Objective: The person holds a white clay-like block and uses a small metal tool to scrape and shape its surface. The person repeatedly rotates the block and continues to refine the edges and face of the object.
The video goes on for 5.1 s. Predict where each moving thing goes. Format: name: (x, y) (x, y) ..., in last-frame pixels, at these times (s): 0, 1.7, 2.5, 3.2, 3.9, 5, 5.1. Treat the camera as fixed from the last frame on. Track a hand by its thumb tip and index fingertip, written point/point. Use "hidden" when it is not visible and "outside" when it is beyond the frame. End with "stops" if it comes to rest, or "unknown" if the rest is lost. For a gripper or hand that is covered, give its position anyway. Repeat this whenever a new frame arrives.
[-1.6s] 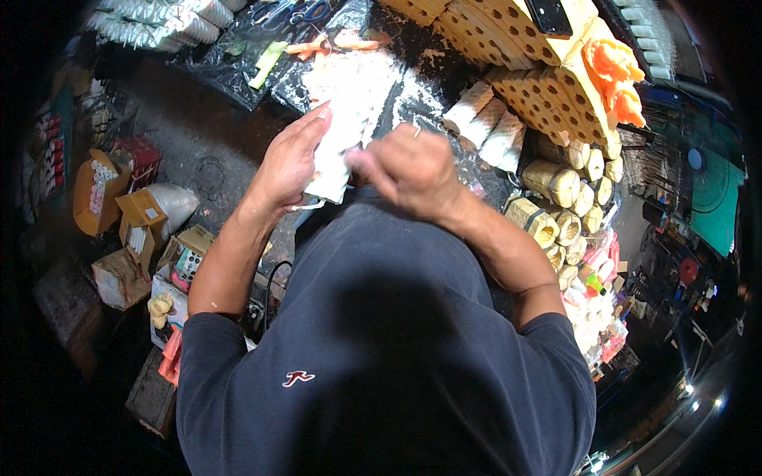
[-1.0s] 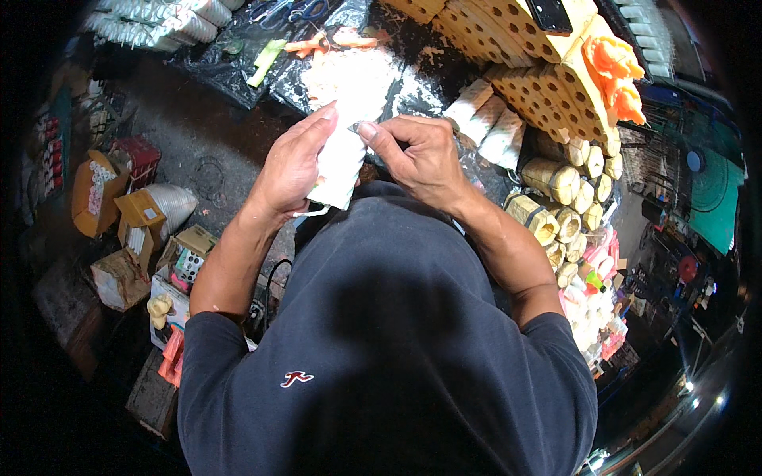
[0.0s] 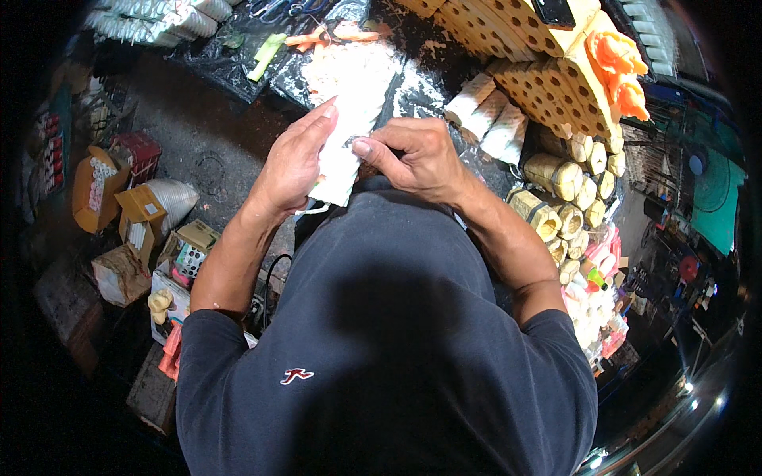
white spiral-ridged candle block: (345, 144) (346, 169) (352, 171) (356, 153) (354, 131) (349, 168) (347, 166)
small flat metal knife: (357, 143) (405, 116) (406, 109) (410, 121) (435, 123) (395, 145) (393, 142)
left hand: (330, 109)/(348, 100) (340, 137)/(358, 119) (342, 138)/(369, 122) (348, 143)/(355, 97) (367, 165)/(354, 86) (363, 205)/(376, 131) (361, 205)/(376, 134)
right hand: (356, 151)/(361, 148) (400, 116)/(409, 117) (406, 111)/(412, 114) (412, 119)/(418, 124) (440, 152)/(433, 121) (413, 153)/(402, 129) (409, 147)/(398, 124)

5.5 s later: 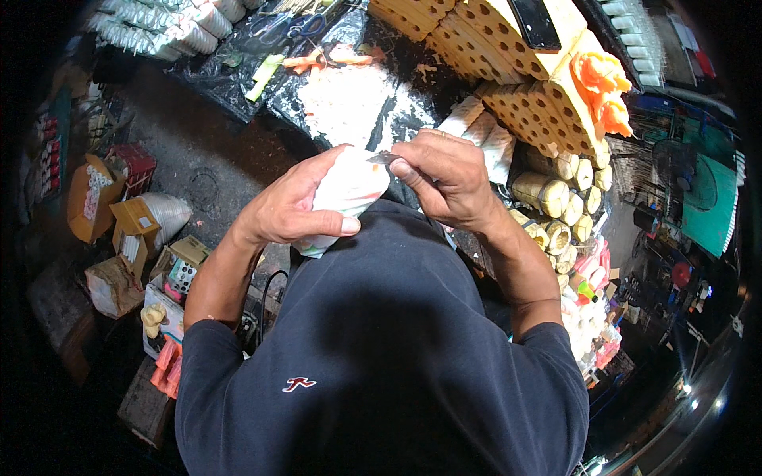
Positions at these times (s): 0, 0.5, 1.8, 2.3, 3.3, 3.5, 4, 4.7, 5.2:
white spiral-ridged candle block: (345, 193) (345, 188) (350, 150) (365, 167) (346, 166) (347, 166) (353, 159) (351, 166) (345, 169)
small flat metal knife: (385, 158) (380, 164) (376, 156) (416, 161) (382, 177) (383, 171) (418, 148) (394, 134) (384, 130)
left hand: (353, 233)/(373, 161) (354, 226)/(372, 164) (346, 175)/(336, 119) (367, 193)/(357, 134) (353, 183)/(339, 130) (352, 186)/(342, 132) (349, 180)/(345, 133) (344, 180)/(344, 135) (334, 192)/(341, 149)
right hand: (392, 165)/(390, 153) (388, 173)/(385, 165) (376, 145)/(362, 130) (405, 111)/(403, 110) (382, 189)/(386, 161) (383, 183)/(389, 154) (383, 168)/(389, 160) (392, 148)/(383, 135) (376, 161)/(370, 151)

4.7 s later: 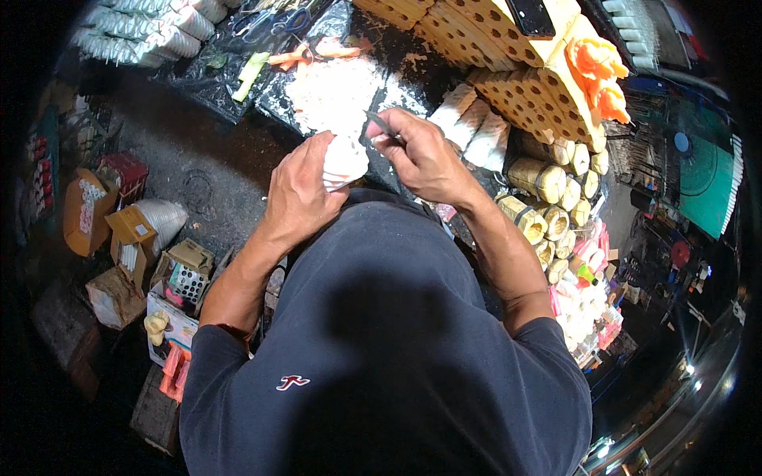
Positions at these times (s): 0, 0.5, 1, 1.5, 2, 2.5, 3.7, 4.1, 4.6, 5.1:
white spiral-ridged candle block: (344, 163) (338, 167) (327, 197) (257, 143) (292, 170) (280, 136) (347, 176) (352, 185) (353, 187) (356, 181)
small flat metal knife: (386, 129) (376, 125) (384, 189) (440, 106) (361, 159) (403, 166) (394, 119) (388, 129) (383, 156) (377, 164)
left hand: (338, 178)/(334, 133) (327, 191)/(332, 146) (314, 209)/(323, 175) (250, 168)/(246, 136) (274, 191)/(279, 155) (257, 118)/(283, 105) (362, 193)/(348, 114) (370, 193)/(362, 127) (339, 148)/(354, 124) (351, 148)/(360, 122)
right hand: (385, 143)/(375, 130) (368, 157)/(362, 147) (394, 192)/(388, 184) (414, 134)/(418, 123) (386, 154)/(369, 139) (380, 140)/(387, 140) (404, 127)/(397, 117) (397, 139)/(390, 121) (396, 157)/(404, 162) (389, 169)/(393, 162)

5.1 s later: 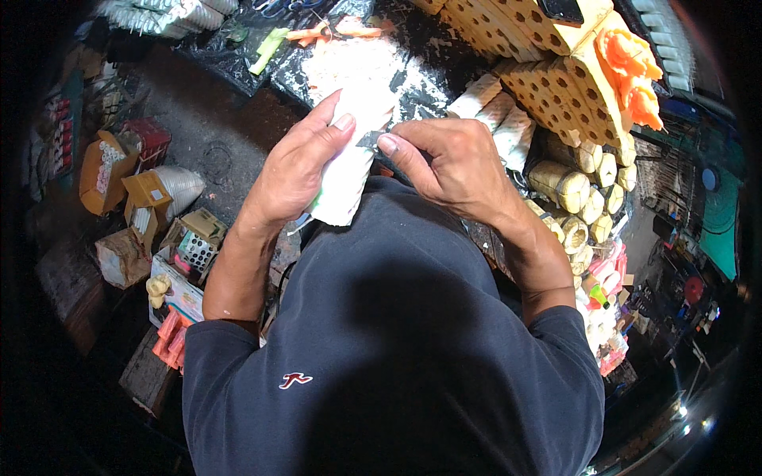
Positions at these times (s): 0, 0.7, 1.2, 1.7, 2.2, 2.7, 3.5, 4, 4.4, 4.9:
white spiral-ridged candle block: (351, 157) (350, 164) (353, 154) (355, 150) (351, 170) (349, 169) (353, 171) (356, 153) (360, 136) (364, 177)
small flat metal knife: (374, 140) (372, 140) (366, 149) (365, 159) (384, 137) (381, 130) (387, 144) (427, 115) (437, 100) (410, 121)
left hand: (345, 120)/(363, 97) (340, 116)/(368, 110) (346, 117)/(366, 98) (352, 120)/(363, 98) (343, 126)/(368, 120) (340, 121)/(367, 116) (360, 134)/(375, 124) (371, 154)/(363, 99) (370, 126)/(377, 95) (384, 168)/(397, 135)
right hand: (385, 146)/(393, 141) (379, 147)/(388, 139) (373, 157)/(386, 158) (374, 162)/(383, 156) (389, 141)/(395, 136) (385, 139)/(388, 132) (386, 153)/(393, 149) (390, 127)/(406, 123) (398, 94)/(399, 97) (414, 129)/(436, 129)

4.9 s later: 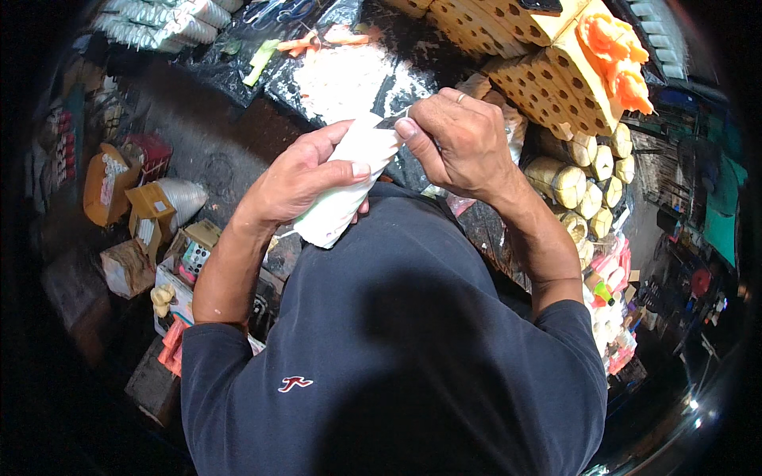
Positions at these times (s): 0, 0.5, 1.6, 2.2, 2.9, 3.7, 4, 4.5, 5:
white spiral-ridged candle block: (350, 180) (342, 180) (321, 135) (338, 157) (338, 158) (336, 152) (336, 158) stops
small flat metal knife: (392, 123) (381, 131) (417, 163) (368, 153) (357, 154) (354, 157) (361, 136) (360, 133) (360, 144)
left hand: (368, 169)/(382, 138) (363, 167)/(376, 134) (281, 82)/(353, 81) (305, 101)/(363, 103) (312, 99)/(367, 102) (313, 100)/(361, 102) (315, 100)/(366, 103) (313, 96)/(367, 100) (318, 102)/(361, 108)
right hand: (396, 129)/(418, 129) (387, 137)/(407, 133) (405, 127)/(391, 150) (375, 153)/(382, 145) (356, 163)/(374, 149) (359, 160)/(372, 160) (366, 140)/(378, 136) (361, 140)/(376, 131) (366, 151)/(380, 145)

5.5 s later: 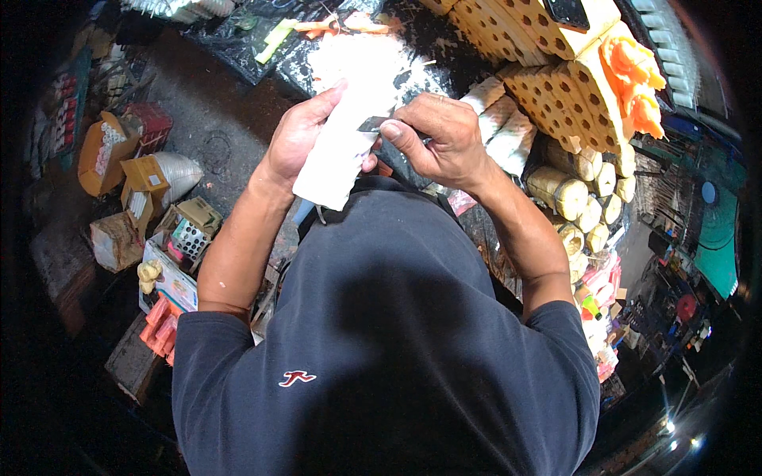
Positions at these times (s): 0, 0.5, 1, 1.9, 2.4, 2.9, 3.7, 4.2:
small flat metal knife: (376, 124) (379, 145) (360, 164) (370, 121) (363, 140) (351, 150) (355, 156) (355, 162)
right hand: (380, 132)/(389, 129) (385, 147)/(397, 144) (370, 167)/(385, 159) (373, 141)/(389, 141) (372, 143)/(377, 151) (363, 154)/(374, 163) (361, 163)/(372, 163) (362, 168)/(379, 165)

